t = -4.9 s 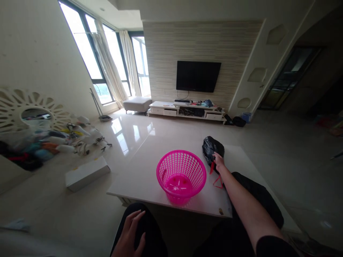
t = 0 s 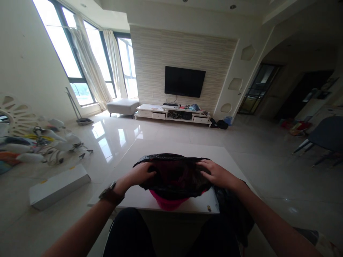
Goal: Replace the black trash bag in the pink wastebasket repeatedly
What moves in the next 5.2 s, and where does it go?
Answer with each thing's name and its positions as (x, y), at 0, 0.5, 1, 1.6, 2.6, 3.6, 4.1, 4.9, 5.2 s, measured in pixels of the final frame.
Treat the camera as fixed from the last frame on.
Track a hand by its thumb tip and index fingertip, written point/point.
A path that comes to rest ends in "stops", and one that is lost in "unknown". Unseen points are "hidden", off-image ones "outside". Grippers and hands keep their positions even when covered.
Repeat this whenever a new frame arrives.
pink plastic wastebasket: (169, 199) (169, 199) (169, 199) (169, 199) (170, 180) (171, 186) (173, 197) (164, 199) (163, 200)
black trash bag with red drawstring: (173, 176) (171, 171) (171, 174) (170, 175) (170, 174) (171, 183) (173, 196) (164, 200) (163, 202)
right hand: (201, 173)/(194, 165) (188, 164)/(188, 151) (191, 159)/(191, 165) (189, 200)/(187, 175) (195, 196)/(191, 191) (184, 205)/(182, 205) (184, 229)/(179, 225) (176, 233)/(173, 234) (175, 235)/(172, 236)

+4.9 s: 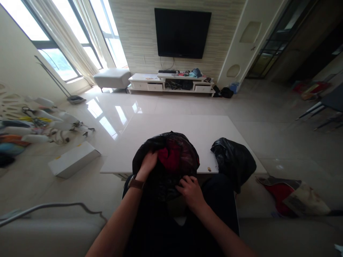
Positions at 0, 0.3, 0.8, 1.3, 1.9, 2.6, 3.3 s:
pink plastic wastebasket: (167, 164) (166, 165) (169, 163) (169, 162) (170, 165) (178, 172) (176, 172)
black trash bag with red drawstring: (166, 165) (165, 166) (168, 164) (169, 162) (170, 165) (178, 174) (177, 174)
left hand: (160, 150)/(161, 145) (161, 153)/(159, 146) (141, 169)/(133, 167) (148, 173)/(143, 172) (148, 176)/(143, 176) (152, 178)/(149, 177) (151, 177)/(147, 178)
right hand: (179, 188)/(176, 189) (178, 190)/(175, 190) (185, 187)/(179, 186) (192, 177)/(201, 161) (201, 162)/(195, 157) (199, 148)/(197, 151) (207, 152)/(203, 149)

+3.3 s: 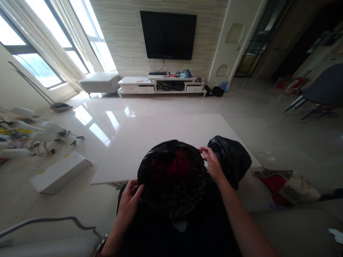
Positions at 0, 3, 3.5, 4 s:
pink plastic wastebasket: (173, 176) (163, 179) (165, 175) (167, 176)
black trash bag with red drawstring: (173, 178) (161, 179) (163, 175) (167, 177)
left hand: (146, 184)/(142, 186) (178, 160)/(174, 159) (176, 169)/(170, 158) unknown
right hand: (202, 151)/(199, 149) (193, 173)/(193, 175) (194, 172)/(194, 174) (197, 174)/(197, 177)

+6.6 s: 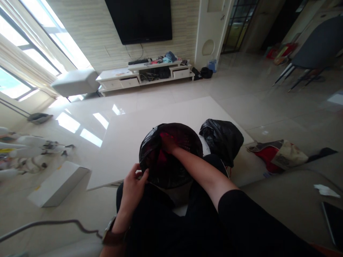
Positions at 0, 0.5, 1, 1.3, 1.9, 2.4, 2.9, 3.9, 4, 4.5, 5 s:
pink plastic wastebasket: (170, 156) (168, 156) (155, 147) stops
black trash bag with red drawstring: (170, 156) (169, 155) (155, 148) stops
left hand: (151, 169)/(146, 170) (147, 169)/(142, 171) (136, 158)/(132, 158) (129, 166)/(125, 167) (150, 169)/(150, 170) (156, 170)/(156, 170) (153, 175)/(150, 172) (147, 172)/(146, 169) (145, 172)/(144, 169) (144, 171)/(145, 168) (141, 171)/(141, 165)
right hand: (158, 144)/(157, 136) (153, 156)/(152, 154) (187, 142)/(184, 137) (186, 149)/(189, 148) (186, 157)/(186, 156) (180, 163)/(182, 163) unknown

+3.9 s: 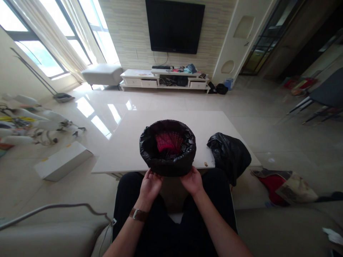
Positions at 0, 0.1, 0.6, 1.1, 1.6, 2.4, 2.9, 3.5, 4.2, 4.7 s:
pink plastic wastebasket: (168, 148) (168, 148) (168, 148) (167, 148) (171, 144) (177, 143) stops
black trash bag with red drawstring: (168, 148) (168, 149) (168, 149) (167, 149) (171, 144) (178, 142) stops
left hand: (153, 169)/(154, 166) (151, 168)/(152, 165) (151, 168)/(153, 164) (149, 166)/(149, 160) (154, 168)/(151, 163) (162, 160)/(158, 160) (160, 161)/(158, 160) (159, 158)/(155, 158) stops
right hand: (188, 166)/(186, 162) (188, 165)/(187, 161) (187, 167)/(185, 165) (188, 163)/(191, 156) (177, 163)/(175, 154) (189, 165)/(190, 168) (186, 163)/(189, 164) (190, 164)/(193, 163) stops

